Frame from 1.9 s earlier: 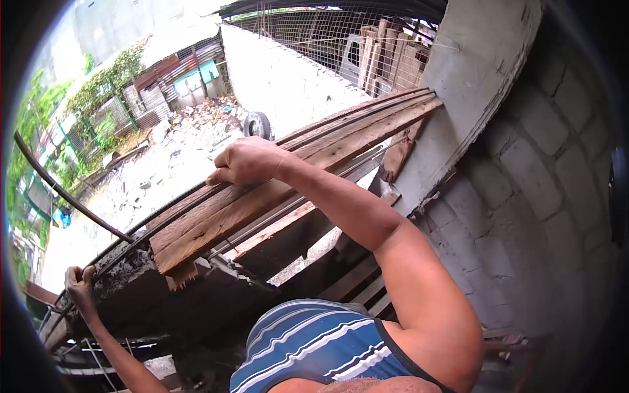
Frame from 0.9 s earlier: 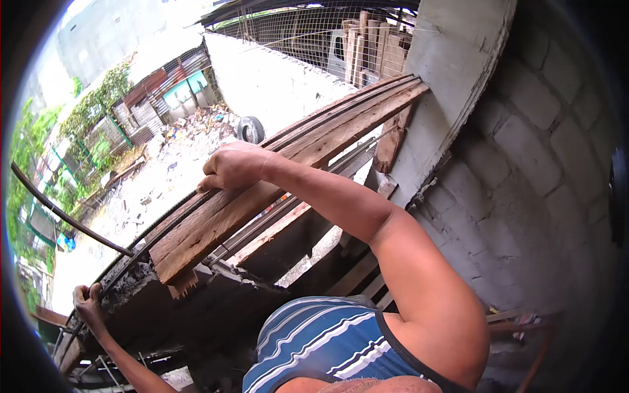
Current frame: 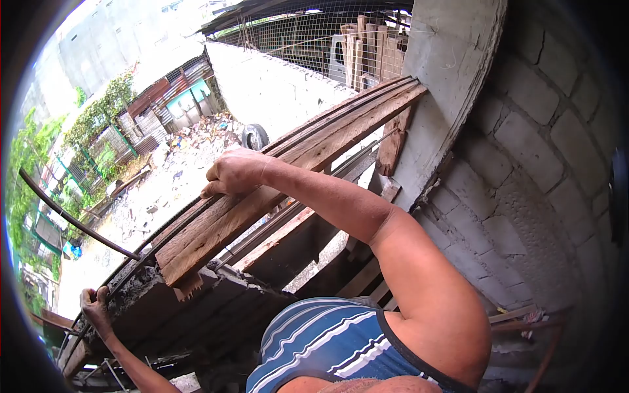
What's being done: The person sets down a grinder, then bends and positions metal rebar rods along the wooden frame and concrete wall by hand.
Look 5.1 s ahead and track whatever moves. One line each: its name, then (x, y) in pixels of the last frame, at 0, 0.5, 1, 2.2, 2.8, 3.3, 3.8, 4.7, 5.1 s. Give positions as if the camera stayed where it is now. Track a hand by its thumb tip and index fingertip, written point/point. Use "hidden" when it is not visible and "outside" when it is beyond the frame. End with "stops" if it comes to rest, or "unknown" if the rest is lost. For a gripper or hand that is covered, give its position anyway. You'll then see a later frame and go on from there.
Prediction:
long steel rebar rod: (165, 226) (164, 227) (139, 247) (137, 249) (129, 247) (158, 222) (158, 225) (130, 247) (131, 244)
right hand: (206, 194)/(223, 184) (208, 191)/(221, 184) (208, 181)/(224, 179) (205, 183)/(225, 177) (206, 183)/(213, 172) (208, 187)/(222, 172) (205, 189)/(222, 175) (204, 182)/(215, 176) (203, 182)/(216, 175)

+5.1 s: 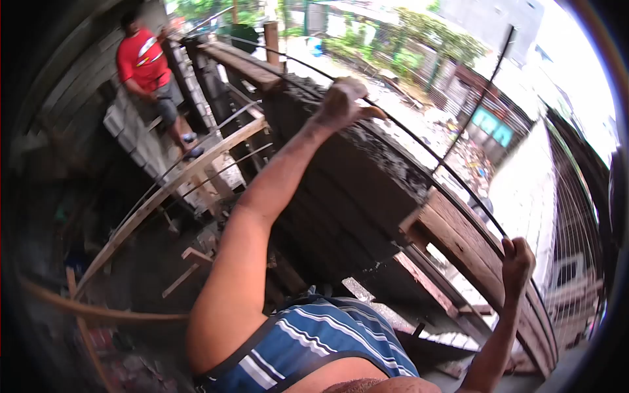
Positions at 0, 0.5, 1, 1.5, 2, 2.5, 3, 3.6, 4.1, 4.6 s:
long steel rebar rod: (448, 168) (463, 187) (466, 192) (463, 191) (464, 192) (465, 192) (464, 190) (459, 191) (446, 171) (451, 176)
left hand: (382, 114)/(361, 97) (375, 105)/(360, 95) (372, 103)/(360, 93) (372, 105)/(360, 93) (374, 103)/(362, 92) (373, 103)/(360, 93) (371, 103)/(358, 92) (369, 107)/(356, 95) (384, 120)/(361, 99) (382, 116)/(358, 101)

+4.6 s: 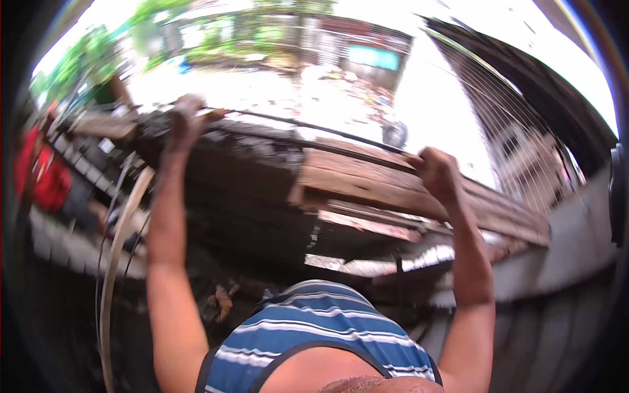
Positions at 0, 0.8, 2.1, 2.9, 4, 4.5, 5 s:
long steel rebar rod: (314, 127) (340, 134) (318, 128) (341, 134) stops

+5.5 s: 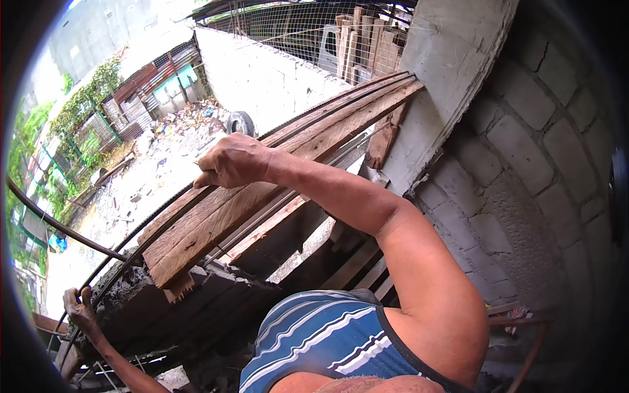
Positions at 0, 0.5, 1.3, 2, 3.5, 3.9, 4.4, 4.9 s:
long steel rebar rod: (146, 220) (147, 221) (148, 221) (146, 222) (118, 251) (120, 251) (122, 250) (126, 252)
right hand: (200, 183)/(218, 170) (201, 182)/(218, 169) (203, 182)/(218, 170) (201, 183)/(216, 170) (199, 173)/(218, 167) (203, 170)/(222, 164) (198, 180)/(214, 172) (204, 187)/(209, 174)

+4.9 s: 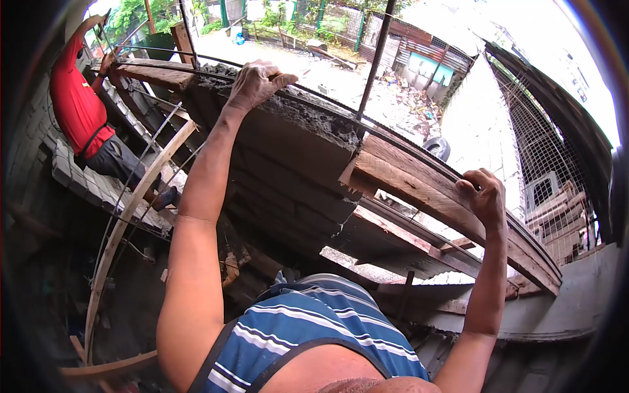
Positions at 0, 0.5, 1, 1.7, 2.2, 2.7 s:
long steel rebar rod: (371, 121) (364, 124) (358, 121) (374, 128) (380, 131) (372, 126)
left hand: (297, 77)/(277, 76) (291, 77)/(276, 80) (289, 78)/(271, 80) (290, 74)/(273, 80) (326, 97)/(309, 94) (326, 95)/(312, 89)

